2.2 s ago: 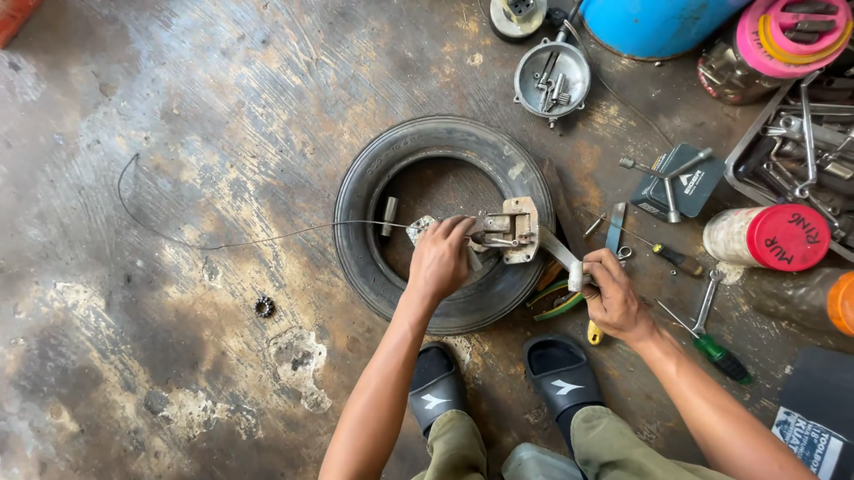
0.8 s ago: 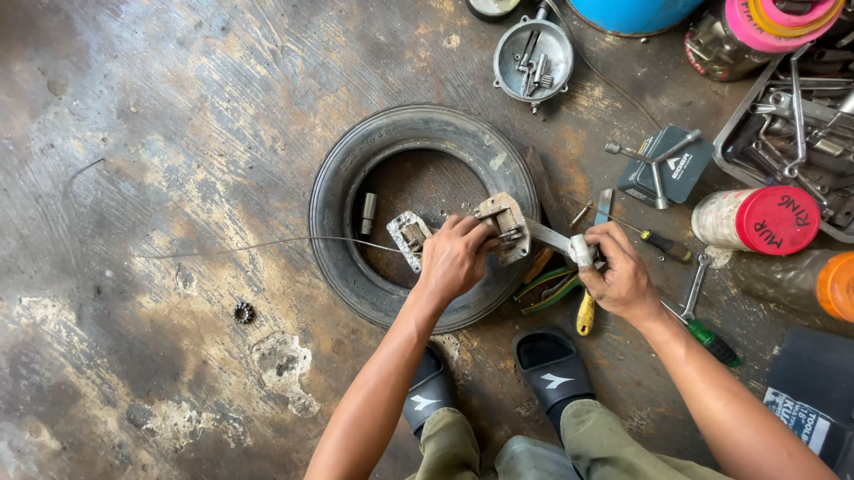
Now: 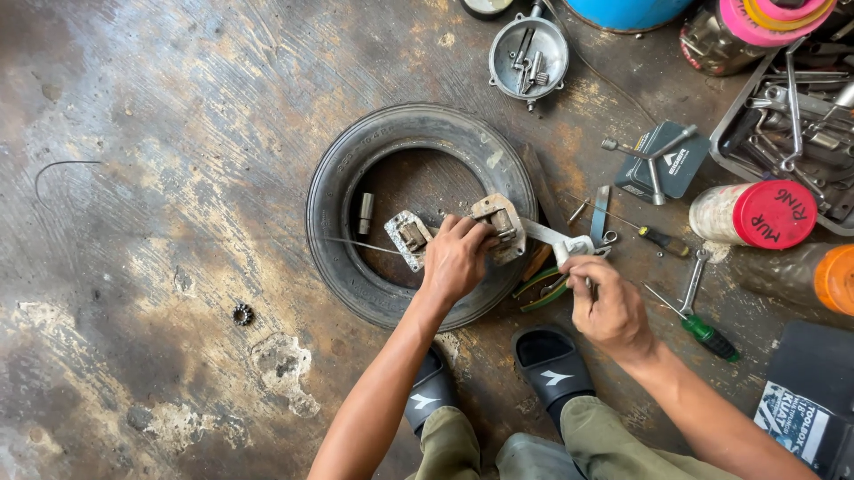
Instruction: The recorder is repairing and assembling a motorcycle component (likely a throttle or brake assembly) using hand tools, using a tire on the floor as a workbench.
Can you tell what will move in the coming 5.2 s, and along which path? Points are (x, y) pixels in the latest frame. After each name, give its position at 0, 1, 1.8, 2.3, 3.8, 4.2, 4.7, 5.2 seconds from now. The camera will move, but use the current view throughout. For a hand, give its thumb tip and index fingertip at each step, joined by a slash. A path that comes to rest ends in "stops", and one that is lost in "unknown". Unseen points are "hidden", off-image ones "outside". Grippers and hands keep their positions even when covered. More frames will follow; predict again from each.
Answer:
left hand: (497, 239)/(490, 233) (492, 247)/(486, 242) (491, 250)/(484, 245) (491, 250)/(484, 246) (508, 249)/(496, 228) (509, 242)/(494, 224) (502, 244)/(490, 227) (484, 257)/(485, 236)
right hand: (571, 270)/(572, 271) (520, 252)/(521, 246) (512, 246)/(516, 245) (510, 244)/(518, 244) (517, 239)/(508, 221) (542, 299)/(540, 286) (572, 253)/(568, 230) (571, 248)/(562, 227)

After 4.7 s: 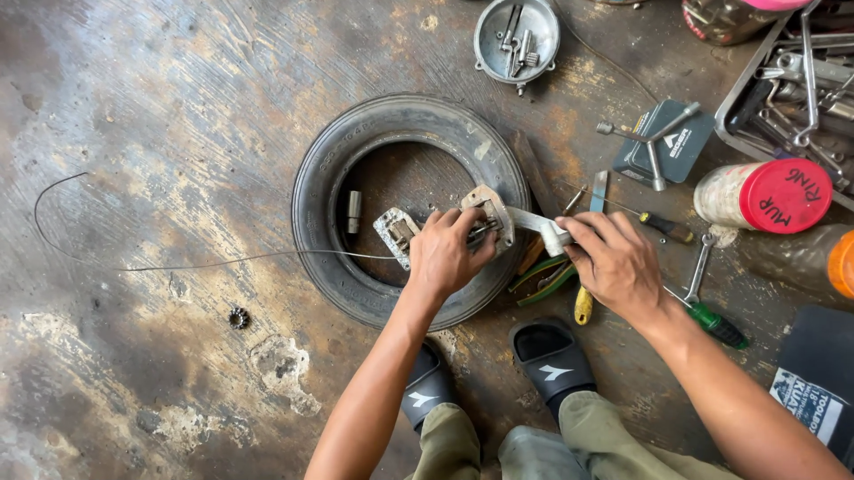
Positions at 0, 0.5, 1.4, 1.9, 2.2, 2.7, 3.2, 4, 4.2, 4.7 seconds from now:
left hand: (491, 239)/(478, 221) (473, 252)/(473, 231) (460, 249)/(460, 207) (464, 252)/(462, 218) (469, 247)/(461, 223) (471, 247)/(463, 220) (471, 245)/(465, 221) (474, 244)/(461, 233) (476, 245)/(462, 234) (483, 249)/(468, 237)
right hand: (564, 245)/(559, 221) (563, 240)/(552, 218) (554, 231)/(539, 210) (551, 229)/(529, 208) (550, 236)/(526, 217) (549, 250)/(530, 231) (548, 249)/(532, 234) (540, 274)/(529, 266) (542, 276)/(531, 271) (567, 275)/(547, 271)

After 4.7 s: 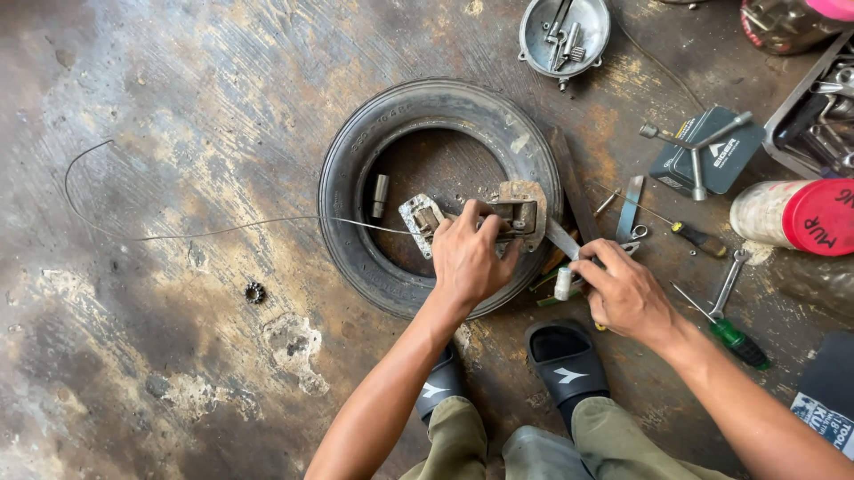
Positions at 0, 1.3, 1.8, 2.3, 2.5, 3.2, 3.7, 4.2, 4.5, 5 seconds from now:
left hand: (516, 243)/(502, 229) (493, 237)/(489, 229) (498, 226)/(487, 220) (501, 247)/(493, 218) (495, 244)/(492, 210) (496, 240)/(490, 215) (504, 241)/(494, 217) (504, 242)/(496, 203) (503, 241)/(491, 195) (503, 248)/(491, 200)
right hand: (599, 277)/(579, 271) (588, 270)/(569, 266) (587, 272)/(571, 269) (589, 270)/(567, 266) (582, 270)/(556, 263) (592, 258)/(560, 248) (586, 263)/(557, 254) (593, 249)/(570, 243) (601, 252)/(575, 252) (608, 260)/(574, 257)

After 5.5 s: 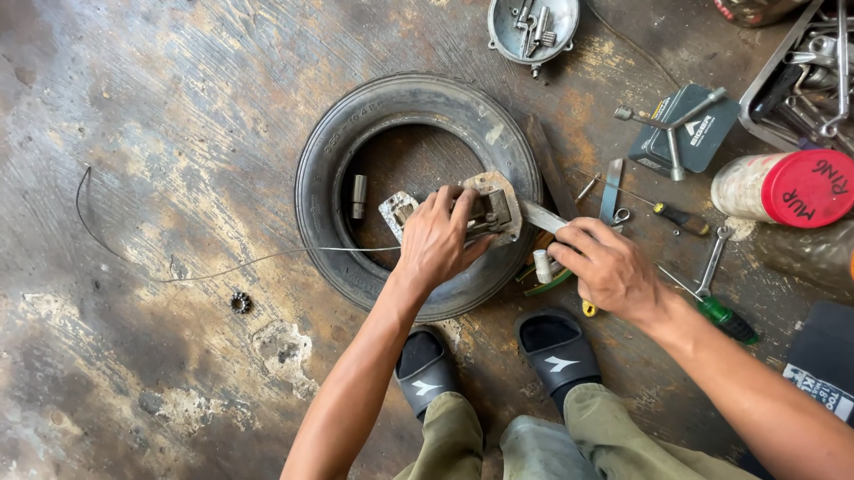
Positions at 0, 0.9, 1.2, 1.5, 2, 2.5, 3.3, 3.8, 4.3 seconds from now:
left hand: (487, 238)/(471, 192) (489, 246)/(469, 192) (490, 246)/(476, 193) (497, 248)/(470, 195) (494, 242)/(470, 192) (494, 246)/(468, 194) (495, 236)/(470, 191) (490, 245)/(478, 198) (484, 245)/(482, 208)
right hand: (580, 247)/(552, 245) (590, 252)/(561, 249) (588, 257)/(557, 255) (589, 250)/(576, 254) (584, 255)/(552, 251) (578, 253)/(572, 251) (587, 255)/(548, 248) (589, 262)/(557, 253) (558, 269)/(556, 263)

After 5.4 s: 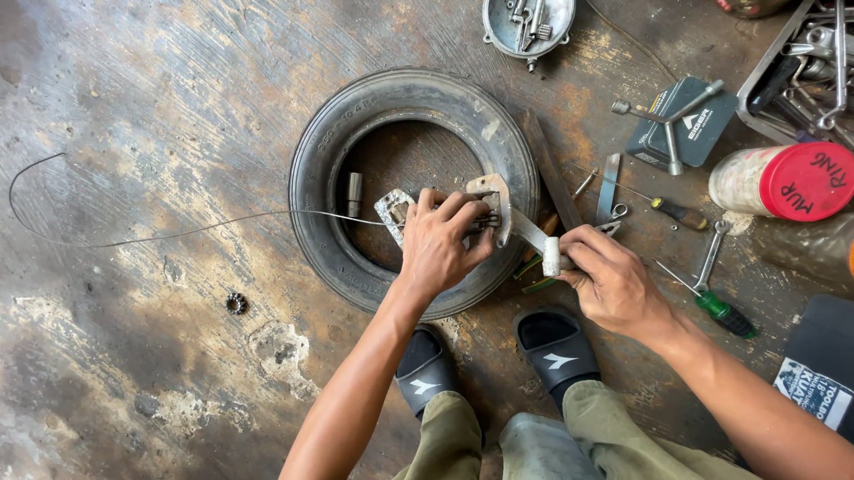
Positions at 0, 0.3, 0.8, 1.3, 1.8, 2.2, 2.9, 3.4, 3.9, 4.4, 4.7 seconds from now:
metal latch assembly with lever handle and long wire: (487, 212) (488, 211) (486, 221) (489, 233) (492, 232) (504, 230) (499, 229) (488, 228) stops
left hand: (491, 231)/(487, 210) (488, 233)/(486, 212) (484, 246)/(484, 226) (484, 249)/(485, 232) (489, 252)/(490, 236) (499, 249)/(501, 236) (489, 248)/(489, 236) stops
right hand: (554, 270)/(556, 258) (541, 284)/(551, 269) (553, 294)/(535, 293) (507, 327)/(518, 303) (675, 245)/(673, 241) (665, 243)/(661, 238) (520, 243)/(518, 238) (502, 240)/(499, 233) stops

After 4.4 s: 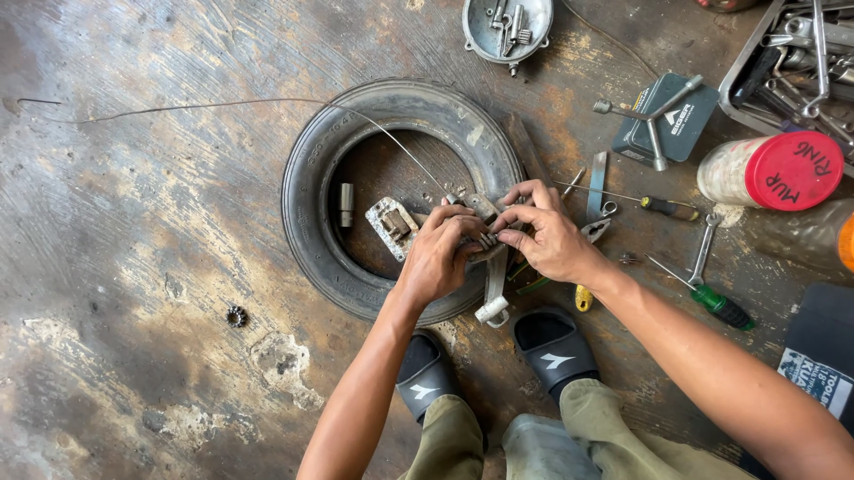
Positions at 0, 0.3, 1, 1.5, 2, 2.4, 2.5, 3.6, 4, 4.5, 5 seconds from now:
metal latch assembly with lever handle and long wire: (484, 225) (484, 226) (485, 225) (487, 227) (485, 227) (486, 227) (486, 227) (486, 228) (486, 232) (455, 216) (460, 218)
left hand: (485, 242)/(478, 236) (486, 241)/(478, 236) (487, 241)/(480, 231) (487, 243)/(480, 232) (486, 242)/(479, 231) (487, 243)/(480, 232) (487, 243)/(479, 232) (488, 243)/(481, 232) (484, 250)/(488, 232) (457, 228)/(452, 205) (472, 228)/(459, 210)
right hand: (499, 237)/(497, 231) (498, 237)/(499, 231) (501, 232)/(502, 229) (508, 234)/(501, 232) (504, 237)/(498, 231) (501, 236)/(498, 231) (503, 240)/(498, 232) (500, 240)/(498, 232) (608, 160)/(593, 160) (666, 223)/(655, 211) (677, 275)/(669, 271)

